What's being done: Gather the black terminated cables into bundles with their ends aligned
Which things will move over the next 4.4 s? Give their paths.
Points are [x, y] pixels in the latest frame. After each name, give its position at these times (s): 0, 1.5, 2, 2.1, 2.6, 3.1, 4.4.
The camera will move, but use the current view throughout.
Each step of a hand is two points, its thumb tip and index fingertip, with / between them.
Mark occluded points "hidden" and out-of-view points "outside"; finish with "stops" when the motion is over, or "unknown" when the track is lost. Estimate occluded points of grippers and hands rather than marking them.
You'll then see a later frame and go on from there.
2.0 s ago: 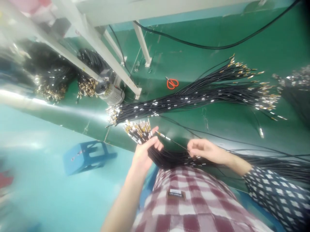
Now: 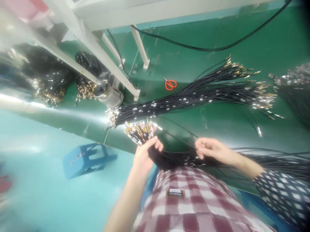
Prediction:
single black terminated cable: [180, 126] [180, 126] [180, 128] [180, 140] hidden hidden hidden
left hand: [158, 138]/[158, 133] [156, 142]/[156, 141] [156, 135]/[157, 129] [157, 136]/[157, 130] [159, 142]/[159, 142] [157, 142]/[158, 140] [160, 140]/[160, 143]
right hand: [196, 148]/[198, 150] [175, 127]/[177, 125] [199, 146]/[191, 145] [201, 159]/[193, 158] [179, 161]/[186, 168] [200, 181]/[219, 196] [164, 146]/[165, 152]

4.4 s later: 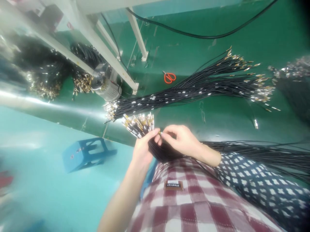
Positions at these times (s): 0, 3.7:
right hand: [163, 136]/[163, 142] outside

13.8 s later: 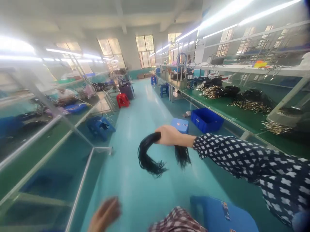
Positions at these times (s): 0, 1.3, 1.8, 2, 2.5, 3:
black cable bundle with metal terminals: [154, 137] [153, 65] [164, 72] [170, 74] [189, 73] [192, 80]
left hand: [118, 203]/[119, 198] [154, 92]/[157, 90] [160, 87]/[165, 89] [164, 87]/[167, 89] [182, 84]/[184, 85] [187, 82]/[189, 83]
right hand: [156, 144]/[159, 142] [151, 67]/[151, 65] [165, 72]/[165, 73] [172, 77]/[169, 79] [181, 80]/[182, 82] [189, 87]/[189, 87]

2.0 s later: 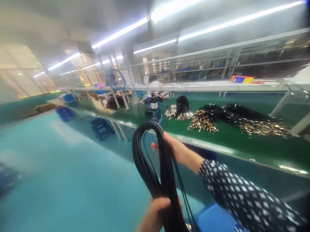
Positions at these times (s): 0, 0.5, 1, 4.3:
black cable bundle with metal terminals: [149, 126] [170, 103] [171, 111] [184, 106]
left hand: [169, 199]/[178, 190] [174, 130]/[174, 129] [171, 118]/[172, 118] [181, 105]/[179, 100]
right hand: [164, 134]/[156, 144] [170, 123]/[170, 125] [175, 125]/[176, 125] unknown

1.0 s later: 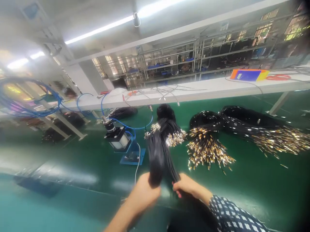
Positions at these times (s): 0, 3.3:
black cable bundle with metal terminals: [157, 155] [171, 124]
left hand: [162, 190]/[164, 177] [166, 122]/[161, 114]

